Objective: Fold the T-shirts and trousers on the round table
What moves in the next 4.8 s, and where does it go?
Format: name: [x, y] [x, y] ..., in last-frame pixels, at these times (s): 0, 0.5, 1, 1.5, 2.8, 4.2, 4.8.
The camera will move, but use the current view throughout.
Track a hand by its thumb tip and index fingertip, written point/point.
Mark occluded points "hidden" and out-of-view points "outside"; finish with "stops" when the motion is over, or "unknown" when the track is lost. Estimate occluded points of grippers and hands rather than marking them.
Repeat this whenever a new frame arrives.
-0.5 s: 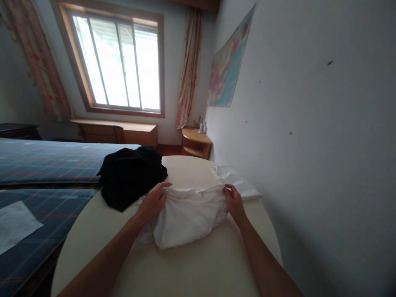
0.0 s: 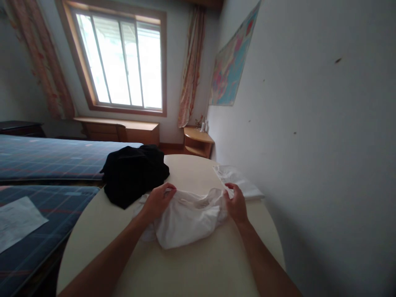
white T-shirt: [187, 218] [183, 222] [184, 223] [185, 223] [184, 240] [187, 202] [185, 200]
left hand: [175, 190]/[175, 191] [181, 191]/[181, 193] [187, 200]/[187, 200] [187, 200]/[188, 200] [176, 217]/[179, 211] [176, 201]/[174, 190] [158, 180]/[155, 176]
right hand: [224, 189]/[224, 186] [196, 200]/[196, 200] [197, 204]/[195, 197] [200, 201]/[197, 197] [213, 207]/[209, 199] [219, 194]/[219, 185] [232, 186]/[234, 181]

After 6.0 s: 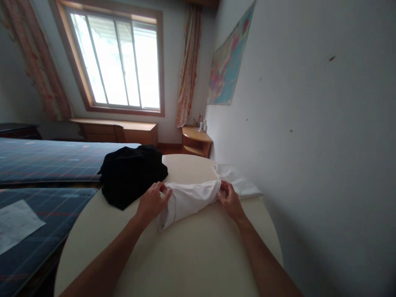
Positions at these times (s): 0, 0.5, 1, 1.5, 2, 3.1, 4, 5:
white T-shirt: [188, 201] [187, 194] [188, 210] [192, 201] [192, 206] [198, 202] stops
left hand: [170, 189]/[166, 191] [155, 174]/[154, 179] [174, 196]/[169, 182] [162, 179]/[159, 178] [164, 195]/[159, 189] [164, 190]/[161, 189] [168, 190]/[167, 190] [168, 193]/[172, 191]
right hand: [219, 191]/[221, 182] [235, 183]/[233, 186] [216, 196]/[220, 179] [229, 186]/[230, 178] [221, 194]/[222, 193] [241, 185]/[242, 184] [199, 207]/[198, 204] [215, 198]/[209, 193]

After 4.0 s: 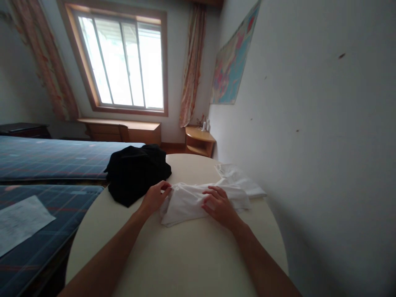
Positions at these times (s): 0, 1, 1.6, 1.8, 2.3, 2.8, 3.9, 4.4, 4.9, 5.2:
white T-shirt: [198, 202] [200, 201] [204, 197] [205, 197] [207, 197] [206, 195] [199, 196] [200, 195] [200, 191] [200, 191]
left hand: [172, 188]/[171, 189] [172, 192]/[176, 190] [178, 192]/[178, 193] [178, 189]/[178, 193] [177, 189]/[178, 194] [191, 203]/[195, 199] [158, 177]/[156, 180] stops
right hand: [202, 206]/[201, 203] [219, 197]/[213, 192] [194, 218]/[192, 211] [191, 213]/[189, 207] [188, 212]/[189, 207] [198, 202]/[197, 203] [239, 196]/[239, 200] [240, 190]/[240, 194] [249, 184]/[249, 181] [251, 184]/[254, 182]

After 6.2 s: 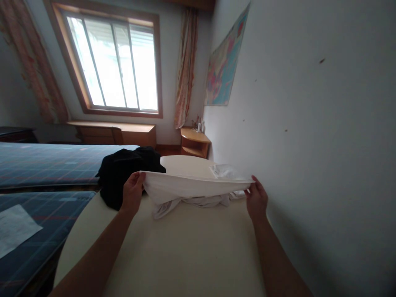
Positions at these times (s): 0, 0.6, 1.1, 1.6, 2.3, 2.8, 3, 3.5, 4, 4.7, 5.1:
white T-shirt: [195, 190] [197, 214] [191, 215] [192, 218] [193, 227] [191, 234] [191, 239] [190, 244] [193, 247] [195, 249] [195, 251]
left hand: [146, 173]/[144, 174] [165, 229]/[163, 227] [173, 228]/[168, 228] [169, 241]/[173, 234] [188, 242]/[190, 236] [189, 271]/[195, 268] [189, 224]/[193, 226] [172, 195]/[173, 191] [175, 205]/[175, 196] [173, 213]/[177, 211] [181, 213]/[183, 211]
right hand: [251, 183]/[252, 177] [237, 198]/[230, 204] [209, 223]/[209, 219] [214, 233]/[211, 232] [206, 212]/[206, 214] [207, 227]/[206, 226] [204, 225]/[209, 229] [212, 198]/[209, 192] [213, 205]/[214, 201] [214, 203]/[215, 199] [214, 206]/[214, 207]

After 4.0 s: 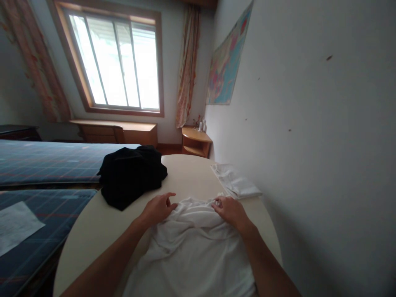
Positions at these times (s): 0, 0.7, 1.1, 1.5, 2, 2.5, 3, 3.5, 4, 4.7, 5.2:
white T-shirt: [193, 247] [195, 250] [195, 251] [193, 243] [191, 243] [192, 238] [195, 224] [195, 230] [192, 234] [196, 234] [188, 235]
left hand: [175, 205]/[176, 196] [174, 213]/[178, 211] [181, 212]/[183, 211] [170, 188]/[170, 190] [167, 186]/[167, 185] [163, 181]/[160, 178] [166, 159]/[164, 158] [166, 175]/[168, 172] [153, 197]/[155, 192] [150, 191]/[153, 191] [172, 199]/[173, 195]
right hand: [214, 205]/[215, 201] [215, 204]/[216, 200] [215, 206]/[214, 207] [222, 189]/[218, 187] [209, 209]/[211, 189] [225, 187]/[224, 187] [226, 160]/[227, 161] [217, 177]/[215, 173] [211, 236]/[206, 216] [210, 245]/[206, 220] [187, 234]/[186, 210]

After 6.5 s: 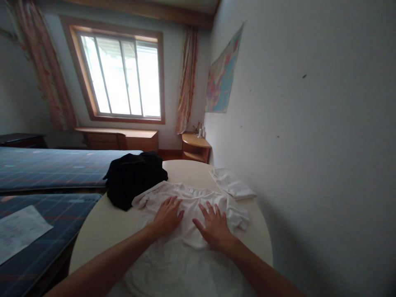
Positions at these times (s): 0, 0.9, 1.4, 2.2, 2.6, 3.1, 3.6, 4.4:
white T-shirt: [186, 241] [179, 243] [180, 238] [177, 237] [178, 239] [176, 238] [175, 237] [172, 236]
left hand: [181, 211]/[182, 201] [174, 210]/[169, 201] [166, 195]/[164, 190] [159, 187]/[161, 186] [170, 196]/[169, 190] [162, 199]/[163, 191] [187, 206]/[185, 196] [196, 215]/[198, 201]
right hand: [193, 220]/[199, 206] [189, 223]/[195, 204] [190, 211]/[195, 197] [190, 197]/[195, 190] [191, 198]/[195, 191] [208, 195]/[204, 192] [218, 193]/[216, 191] [228, 194]/[230, 193]

